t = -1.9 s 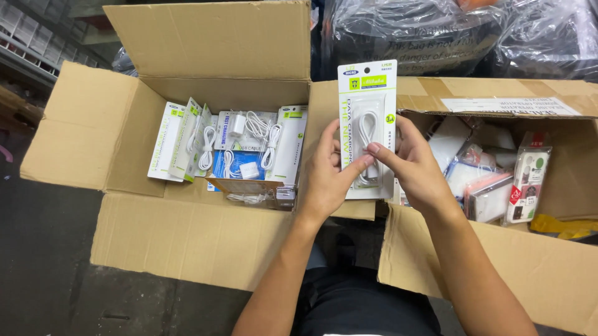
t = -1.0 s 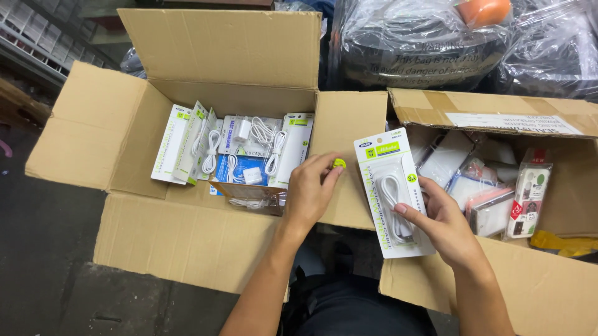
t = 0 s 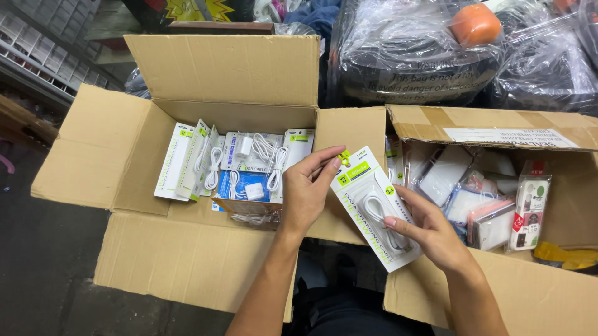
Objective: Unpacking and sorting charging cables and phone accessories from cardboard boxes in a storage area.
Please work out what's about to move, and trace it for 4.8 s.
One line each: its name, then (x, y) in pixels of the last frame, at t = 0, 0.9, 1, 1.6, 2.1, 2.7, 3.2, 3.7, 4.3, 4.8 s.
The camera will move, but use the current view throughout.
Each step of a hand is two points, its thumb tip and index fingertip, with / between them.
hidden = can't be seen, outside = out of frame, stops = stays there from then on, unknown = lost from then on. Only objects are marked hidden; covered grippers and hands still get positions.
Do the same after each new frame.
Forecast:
packaged white charging cable on white-green card: (377, 209) (381, 206) (387, 207) (443, 201) (396, 184) hidden hidden hidden hidden hidden
coiled white cable in clear blister: (278, 169) (278, 169) (278, 169) (278, 169) (278, 169) (278, 169) (279, 167) (294, 159) (316, 164) (316, 168)
white-green cable backing card: (296, 155) (296, 155) (296, 155) (296, 155) (296, 155) (296, 155) (296, 155) (296, 155) (296, 155) (296, 169)
left hand: (338, 162)/(342, 148) (349, 165)/(348, 152) (353, 167)/(352, 153) (334, 174)/(337, 164) (318, 183)/(322, 173) (271, 175)/(270, 169) (288, 191)/(266, 172) (301, 183)/(284, 170) (320, 191)/(311, 179) (286, 185)/(277, 179)
right hand: (387, 221)/(385, 187) (391, 220)/(390, 186) (399, 220)/(399, 187) (434, 206)/(450, 171) (410, 183)/(417, 158) (359, 191)/(357, 175) (308, 199)/(306, 184) (311, 180)/(312, 172) (323, 170)/(328, 161) (322, 171)/(328, 162)

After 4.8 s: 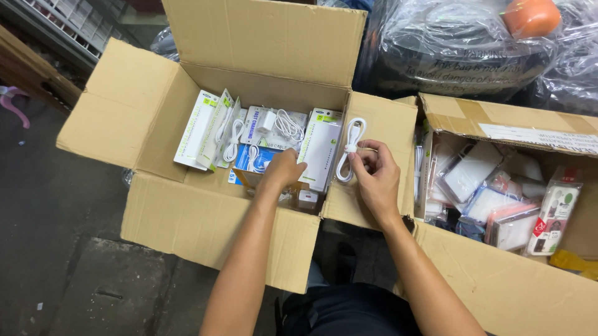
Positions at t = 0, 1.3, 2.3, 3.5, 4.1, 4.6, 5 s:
coiled white cable in clear blister: (350, 149) (355, 159) (362, 159) (362, 177) (332, 131) (359, 131) (348, 132)
white-green cable backing card: (318, 149) (362, 157) (371, 162) (375, 170) (361, 192) (369, 199) (366, 199)
left hand: (306, 165)/(297, 157) (339, 179)/(342, 159) (358, 178)/(350, 163) (365, 185)/(361, 168) (333, 145)/(319, 120) (353, 137)/(345, 115) (347, 139)/(339, 121)
right hand: (352, 154)/(359, 145) (361, 164)/(360, 154) (357, 192)/(367, 159) (379, 186)/(371, 176) (361, 196)/(382, 158) (377, 187)/(369, 172) (375, 186)/(366, 172)

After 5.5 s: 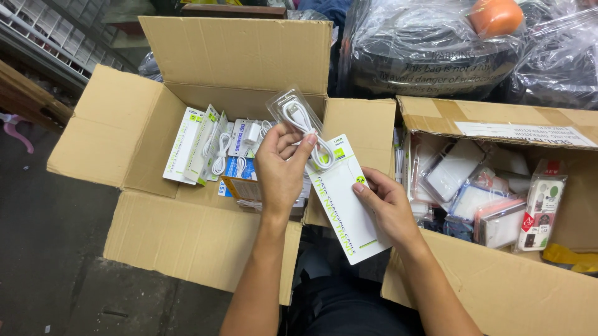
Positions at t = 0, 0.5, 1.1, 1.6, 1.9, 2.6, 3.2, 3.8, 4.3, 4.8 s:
coiled white cable in clear blister: (306, 133) (315, 136) (322, 155) (319, 151) (320, 153) (319, 151) (325, 158) (321, 161) (326, 165) (328, 165)
white-green cable backing card: (347, 200) (348, 202) (343, 202) (338, 195) (341, 195) (331, 170) (322, 148) (318, 152) (322, 158) (324, 158)
left hand: (314, 138)/(304, 126) (321, 140)/(311, 126) (327, 161)/(322, 146) (324, 158)/(293, 125) (325, 160)/(284, 115) (328, 157)/(306, 112) (330, 166)/(311, 121) (324, 161)/(310, 125) (328, 163)/(315, 133) (327, 155)/(296, 127)
right hand: (355, 187)/(349, 171) (354, 187)/(347, 173) (353, 183)/(342, 171) (349, 175)/(339, 163) (350, 176)/(341, 163) (337, 147)/(328, 138) (332, 129)/(325, 122) (340, 162)/(334, 149) (347, 170)/(338, 162) (340, 182)/(353, 156)

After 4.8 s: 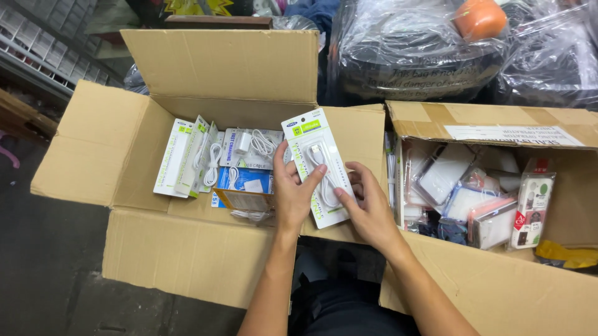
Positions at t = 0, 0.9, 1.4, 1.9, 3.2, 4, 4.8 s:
coiled white cable in clear blister: (322, 175) (427, 212) (424, 176) (406, 169) (411, 171) stops
white-green cable backing card: (319, 168) (419, 212) (422, 178) (404, 173) (413, 174) stops
coiled white cable in clear blister: hidden (299, 158) (299, 158) (299, 158) (299, 158) (287, 141) (288, 169)
left hand: (321, 166)/(288, 138) (347, 174)/(348, 166) (348, 174)/(348, 167) (347, 174)/(349, 167) (295, 172)/(289, 164) (278, 168)/(278, 172) (279, 150)/(273, 130)
right hand: (335, 192)/(347, 165) (427, 235)/(429, 196) (413, 195)/(438, 167) (404, 185)/(413, 162) (295, 172)/(294, 161) (292, 157)/(295, 152) (302, 156)/(303, 152)

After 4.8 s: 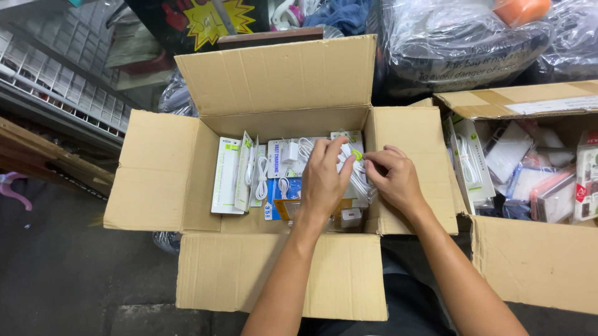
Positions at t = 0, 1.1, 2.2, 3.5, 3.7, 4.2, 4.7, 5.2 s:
coiled white cable in clear blister: (358, 175) (363, 166) (404, 155) (403, 135) (391, 140) (386, 140) (387, 145) (388, 145)
white-green cable backing card: (350, 163) (350, 163) (345, 165) (375, 145) (385, 147) (385, 144) (391, 169) (389, 171)
left hand: (353, 157)/(345, 138) (359, 147)/(351, 146) (339, 167)/(328, 166) (365, 153)/(360, 146) (377, 156)/(368, 146) (380, 153)/(378, 145) (380, 158)/(377, 137) (396, 158)/(392, 142)
right hand: (368, 160)/(367, 156) (376, 158)/(375, 153) (424, 158)/(425, 149) (426, 142)/(421, 131) (413, 148)/(408, 137) (408, 152)/(408, 132) (404, 160)/(398, 138) (404, 159)/(406, 148)

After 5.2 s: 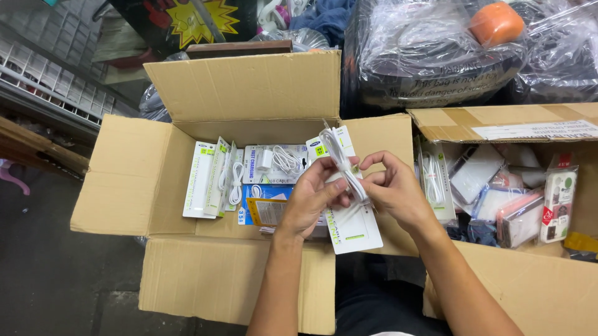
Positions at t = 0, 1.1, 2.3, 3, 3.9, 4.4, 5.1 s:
coiled white cable in clear blister: (343, 165) (287, 138) (292, 146) (307, 149) (309, 160) (317, 160) (342, 169)
white-green cable backing card: (345, 190) (347, 196) (350, 202) (346, 207) (345, 207) (350, 207) (350, 175)
left hand: (345, 181)/(346, 162) (302, 153)/(294, 138) (304, 155)/(297, 151) (316, 158)/(311, 150) (328, 175)/(270, 129) (336, 176)/(295, 128) (363, 186)/(324, 132)
right hand: (358, 179)/(362, 168) (347, 214)/(356, 163) (358, 196)/(351, 182) (359, 196)/(349, 185) (359, 197)/(348, 185) (363, 197)/(354, 184) (367, 161)/(356, 154)

